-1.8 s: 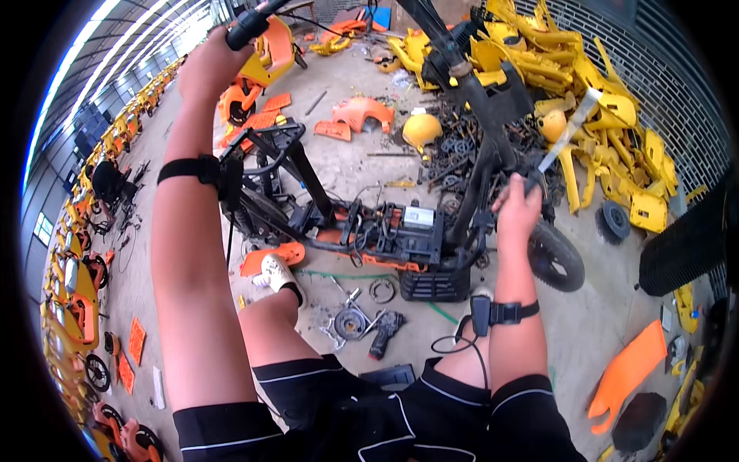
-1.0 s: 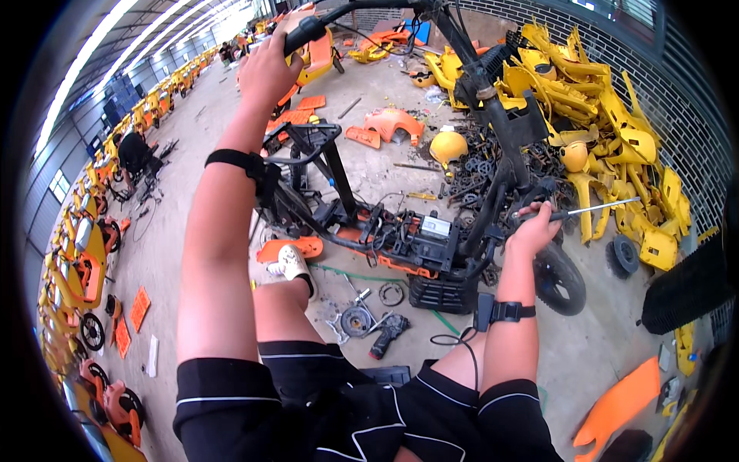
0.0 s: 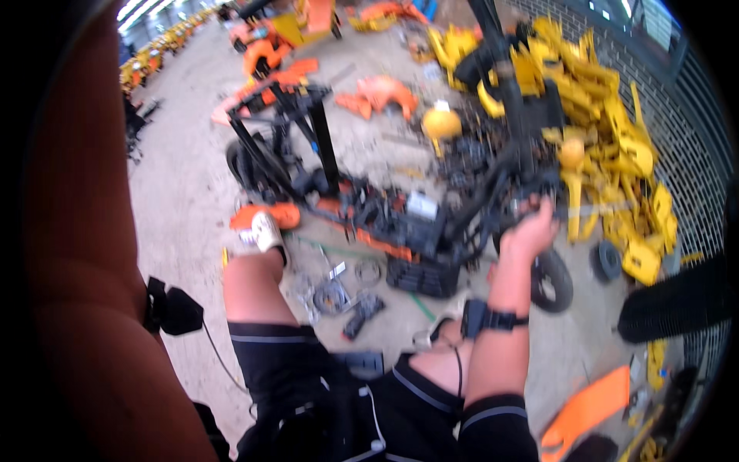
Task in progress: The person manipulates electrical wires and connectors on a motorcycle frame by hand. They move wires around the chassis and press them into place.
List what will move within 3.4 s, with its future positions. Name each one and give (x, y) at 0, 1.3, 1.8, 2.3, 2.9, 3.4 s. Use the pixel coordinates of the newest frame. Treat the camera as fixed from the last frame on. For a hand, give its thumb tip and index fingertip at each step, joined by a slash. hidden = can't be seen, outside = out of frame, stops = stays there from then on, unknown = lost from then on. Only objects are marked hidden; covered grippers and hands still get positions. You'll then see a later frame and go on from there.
long screwdriver with black handle: (581, 211) (573, 203) (575, 200) (570, 182) (545, 179) (537, 162)
black scooter handlebar and steering column: (490, 29) (490, 29) (480, 11) outside (477, 6) outside
right hand: (547, 195)/(543, 196) (540, 195)/(537, 195) (542, 199)/(540, 200) (533, 196)/(530, 195) (512, 195)/(509, 196) (502, 182)/(499, 182)

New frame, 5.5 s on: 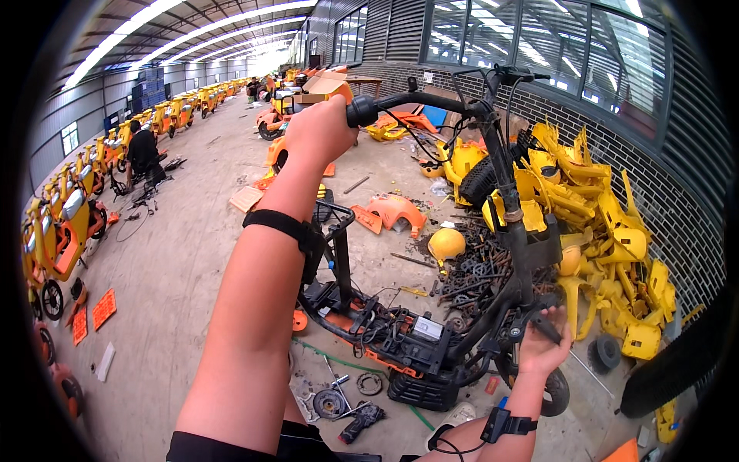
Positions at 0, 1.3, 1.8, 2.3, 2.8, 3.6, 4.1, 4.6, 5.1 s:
long screwdriver with black handle: (568, 350) (546, 341) (526, 312) (517, 307) (490, 313) (439, 330) (399, 349) (387, 395) (379, 407)
right hand: (569, 324)/(562, 309) (535, 325)/(524, 315) (478, 334)/(470, 327) (479, 333)/(472, 327) (466, 347)/(467, 349) (464, 361)/(462, 353) (432, 374)/(431, 369) (411, 400)/(411, 401) (399, 413)/(399, 412)

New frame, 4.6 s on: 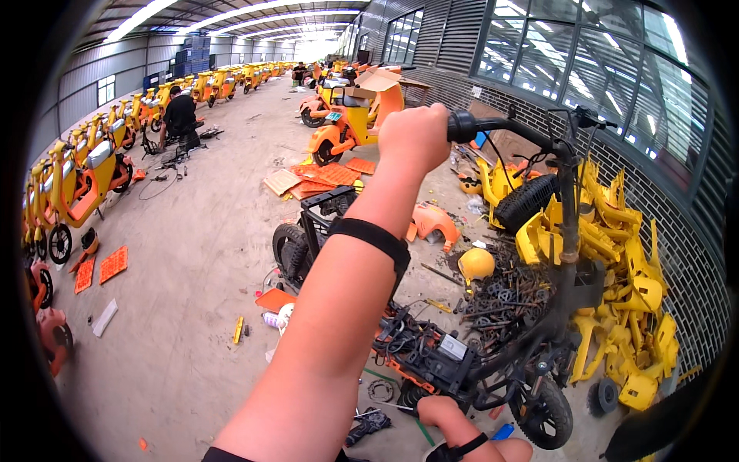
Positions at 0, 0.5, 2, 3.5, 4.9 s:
long screwdriver with black handle: (403, 408) (391, 418) (404, 392) (397, 386) (389, 399)
right hand: (426, 416)/(425, 416) (410, 426)/(409, 424) (436, 410)/(433, 407) (426, 407)/(425, 403) (418, 412)/(413, 408)

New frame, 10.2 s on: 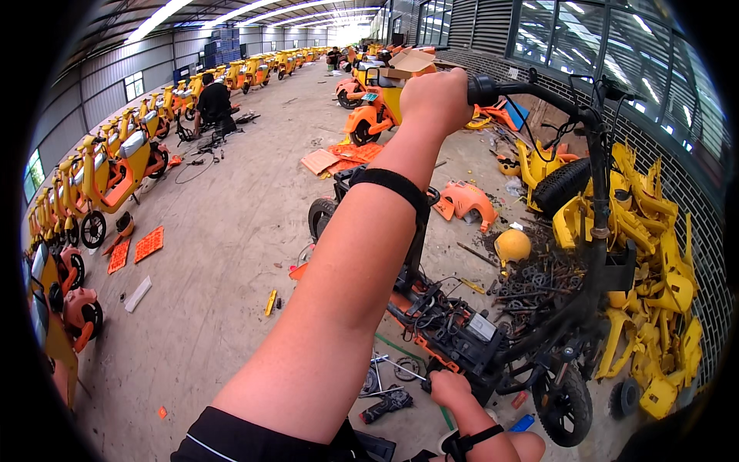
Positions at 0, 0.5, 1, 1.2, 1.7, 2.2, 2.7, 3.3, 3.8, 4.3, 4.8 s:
long screwdriver with black handle: (415, 374) (416, 376) (415, 375) (413, 379) (417, 368) (433, 370) (425, 374) (436, 386) (434, 369) (475, 353) (509, 358)
black scooter handlebar and steering column: (597, 150) (598, 151) (590, 203) (601, 249) (597, 151) (598, 150) (598, 148) (597, 148) (598, 151) stops
left hand: (466, 108)/(455, 90) (464, 107)/(452, 91) (456, 97)/(443, 81) (469, 96)/(456, 81) (463, 104)/(453, 83) (462, 105)/(452, 91) (464, 107)/(455, 90) (463, 108)/(456, 88) (462, 104)/(452, 89) stops
right hand: (438, 388)/(435, 383) (437, 388)/(436, 387) (433, 392)/(431, 391) (431, 391)/(428, 392) (443, 388)/(442, 386) (452, 390)/(453, 386) (441, 389)/(442, 387) (444, 396)/(444, 393) (443, 373)/(446, 365) (486, 354)/(491, 346) (525, 355)/(530, 347)

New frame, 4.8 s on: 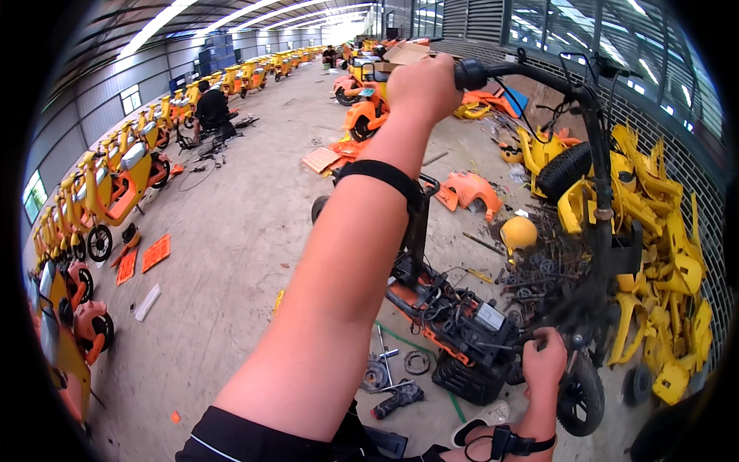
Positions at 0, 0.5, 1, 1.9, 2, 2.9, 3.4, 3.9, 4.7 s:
long screwdriver with black handle: (515, 346) (511, 349) (493, 341) (486, 330) (485, 330) (482, 330) stops
black scooter handlebar and steering column: (597, 131) (596, 143) stops
right hand: (532, 343)/(536, 335) (526, 340)/(531, 333) (509, 336)/(511, 332) (499, 330)/(501, 329) (499, 330)/(501, 329) (496, 336)/(500, 332) stops

